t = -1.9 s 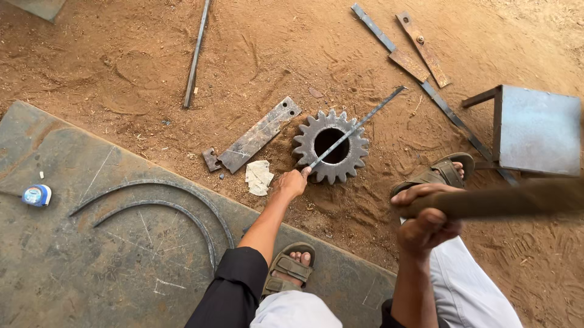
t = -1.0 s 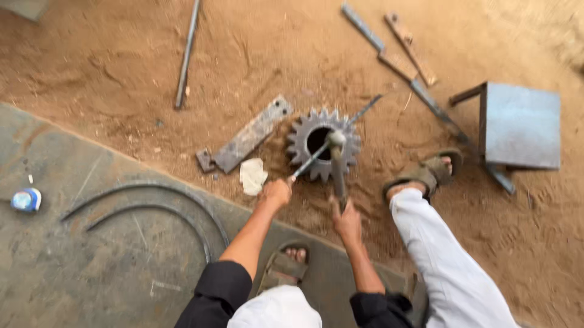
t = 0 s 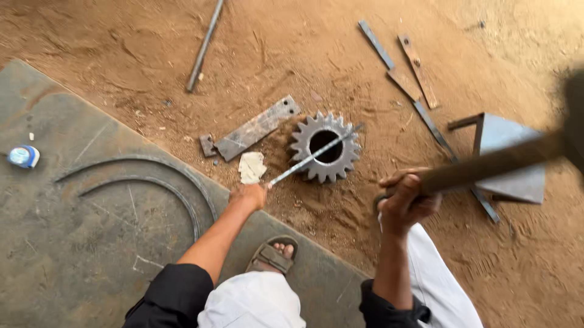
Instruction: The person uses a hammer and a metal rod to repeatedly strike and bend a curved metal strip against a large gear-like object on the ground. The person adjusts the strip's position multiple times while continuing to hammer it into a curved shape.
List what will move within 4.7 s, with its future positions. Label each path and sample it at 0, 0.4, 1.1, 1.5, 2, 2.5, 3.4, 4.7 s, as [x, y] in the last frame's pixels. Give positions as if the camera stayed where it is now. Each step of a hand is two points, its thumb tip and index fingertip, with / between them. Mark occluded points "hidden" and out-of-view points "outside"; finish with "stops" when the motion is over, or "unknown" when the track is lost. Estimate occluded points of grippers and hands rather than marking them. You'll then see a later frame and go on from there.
hammer with long handle: [516, 156] [368, 154] [382, 143] [346, 170] [388, 162] [361, 156] [342, 197] [341, 189]
curved metal strip: [313, 157] [303, 153] [302, 158] [302, 164] [307, 160] [301, 163] [319, 40] [336, 147]
left hand: [268, 183]/[256, 190] [264, 181]/[252, 189] [256, 185]/[243, 189] [255, 185]/[242, 189] [255, 184]/[239, 190] [250, 184]/[234, 190] [325, 1]/[322, 44] [291, 167]/[279, 172]
right hand: [404, 175]/[399, 172] [350, 193]/[347, 202] [357, 191]/[358, 195] [334, 193]/[342, 200] [361, 187]/[362, 190] [346, 187]/[354, 191] [329, 227]/[330, 242] [323, 218]/[327, 220]

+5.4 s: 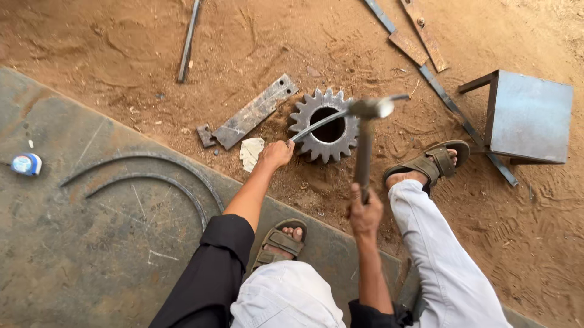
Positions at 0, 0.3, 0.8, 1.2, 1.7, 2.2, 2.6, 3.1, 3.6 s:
hammer with long handle: [365, 148] [508, 171] [394, 90] [351, 130] [511, 141] [518, 73] [359, 146] [448, 122] [553, 125]
curved metal strip: [339, 115] [341, 109] [331, 100] [328, 108] [323, 118] [319, 114] [318, 122] [311, 121] [308, 131]
left hand: [293, 139]/[284, 150] [296, 140]/[284, 149] [290, 142]/[282, 153] [287, 145]/[278, 152] [281, 149]/[270, 160] [275, 154]/[266, 159] [271, 157]/[257, 157] [262, 160]/[253, 157] [257, 155]/[239, 156]
right hand: [355, 186]/[354, 196] [464, 179]/[458, 156] [366, 142]/[365, 152] [336, 154]/[344, 157] [386, 121]/[387, 125] [414, 138]/[412, 141] [337, 166]/[343, 172] [357, 151]/[361, 149] [419, 133]/[423, 136]

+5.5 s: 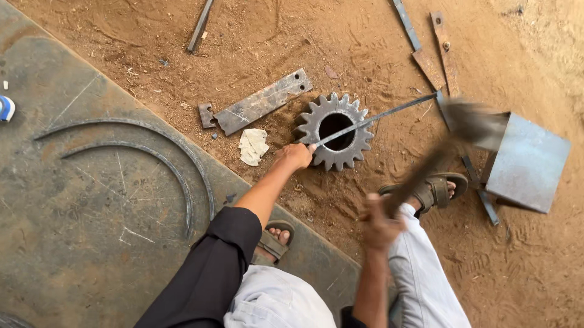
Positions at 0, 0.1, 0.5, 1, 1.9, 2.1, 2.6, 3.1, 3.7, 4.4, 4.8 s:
hammer with long handle: [433, 159] [519, 217] [365, 176] [436, 176] [425, 134] [560, 228] [481, 150] [412, 154] [352, 188] [354, 205] [347, 206]
curved metal strip: [367, 121] [362, 125] [362, 125] [349, 122] [322, 129] [326, 142] [320, 144] [315, 142] [306, 139] [335, 77] [363, 72]
left hand: [313, 148]/[301, 157] [312, 149]/[299, 157] [305, 148]/[290, 151] [290, 155]/[280, 156] [270, 161]/[266, 158] [269, 166]/[260, 160] [260, 167]/[258, 159] [260, 167]/[253, 161] [246, 172]/[240, 163] [274, 164]/[265, 164] [387, 34]/[377, 57]
right hand: [372, 199]/[376, 203] [447, 200]/[464, 205] [330, 196]/[334, 192] [362, 175]/[369, 173] [371, 183]/[375, 187] [436, 170]/[443, 175] [402, 190]/[404, 195] [366, 203]/[369, 203] [336, 232]/[336, 233] [338, 235]/[338, 238] [335, 241]/[335, 243]

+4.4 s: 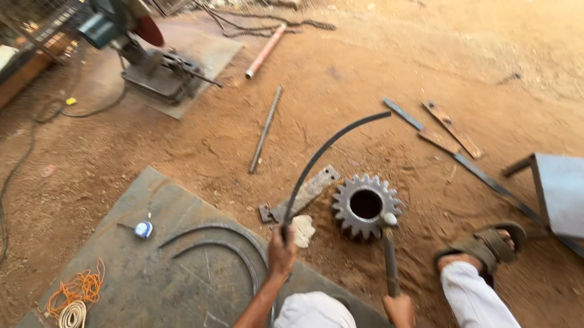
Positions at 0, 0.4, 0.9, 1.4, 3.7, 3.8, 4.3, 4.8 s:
hammer with long handle: [391, 260] [387, 265] [379, 258] [376, 249] [511, 193] [516, 205] [507, 190] [438, 180]
curved metal strip: [318, 155] [331, 146] [360, 198] [362, 200] [346, 204] [346, 200] [340, 204] [335, 211]
left hand: [292, 225]/[288, 229] [335, 121]/[336, 135] [317, 220]/[322, 220] [322, 217]/[327, 222] [310, 228]/[309, 227] [311, 227]/[310, 228] [307, 232]/[308, 231] [301, 231]/[302, 230]
right hand: [386, 296]/[388, 300] [387, 305]/[389, 308] [367, 282]/[373, 285] [364, 275]/[369, 279] [437, 196]/[442, 190] [404, 206]/[409, 202] [434, 195]/[441, 196] [395, 214]/[403, 218]

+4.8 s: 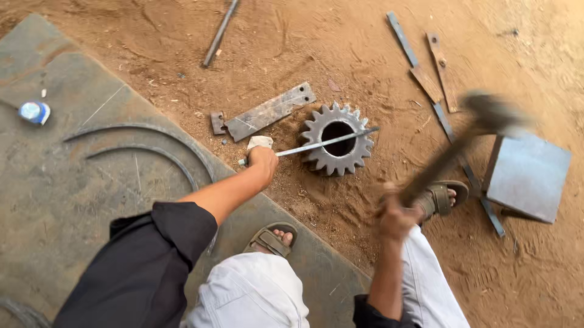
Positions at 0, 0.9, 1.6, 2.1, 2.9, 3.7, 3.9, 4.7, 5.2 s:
hammer with long handle: [447, 157] [469, 180] [356, 177] [360, 207] [350, 192] [350, 188] [350, 187] [349, 185] [506, 201]
curved metal strip: [310, 147] [303, 134] [295, 138] [340, 124] [347, 137] [333, 141] [349, 136] [351, 124] [345, 127]
left hand: [267, 159]/[267, 156] [252, 152]/[254, 144] [245, 146]/[248, 134] [314, 197]/[305, 184] [308, 149]/[302, 140] [307, 158]/[302, 166] [313, 152]/[305, 138] [311, 142]/[300, 147] [311, 144]/[300, 155]
right hand: [383, 177]/[389, 183] [371, 171]/[378, 175] [342, 202]/[343, 201] [349, 242]/[348, 242] [331, 224]/[332, 231] [330, 205]/[334, 214] [330, 205]/[334, 216] [331, 204]/[334, 218] [454, 198]/[446, 186]

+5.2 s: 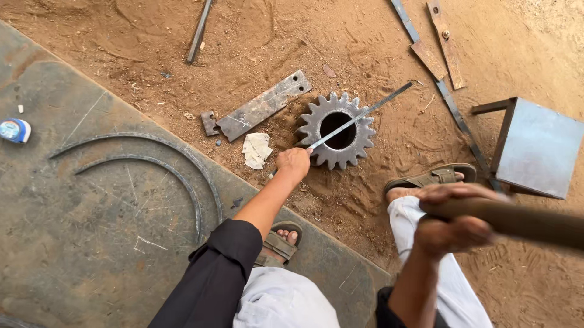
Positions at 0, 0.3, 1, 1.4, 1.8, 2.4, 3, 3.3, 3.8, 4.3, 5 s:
hammer with long handle: [529, 220] [352, 154] [371, 157] [516, 189] [435, 133] [414, 138] [398, 146] [514, 182] [416, 156] [374, 181] [378, 206]
curved metal strip: [345, 126] [345, 120] [335, 131] [329, 132] [327, 140] [317, 142] [307, 146] [312, 141] [306, 144] [309, 137] [468, 35]
left hand: [311, 148]/[301, 160] [309, 146]/[302, 154] [300, 151]/[292, 159] [297, 155]/[287, 163] [288, 162]/[285, 162] [281, 161]/[279, 157] [271, 167]/[270, 156] [265, 162]/[266, 152] [267, 154]/[260, 148] [260, 156]/[248, 165] [485, 47]/[462, 66]
right hand: [468, 218]/[458, 201] [341, 175]/[342, 183] [350, 176]/[349, 188] [396, 169]/[393, 161] [408, 172]/[394, 173] [391, 183]/[380, 187] [383, 191]/[373, 188] [398, 172]/[397, 168] [384, 191]/[387, 186] [359, 207]/[357, 221] [366, 229]/[362, 246]

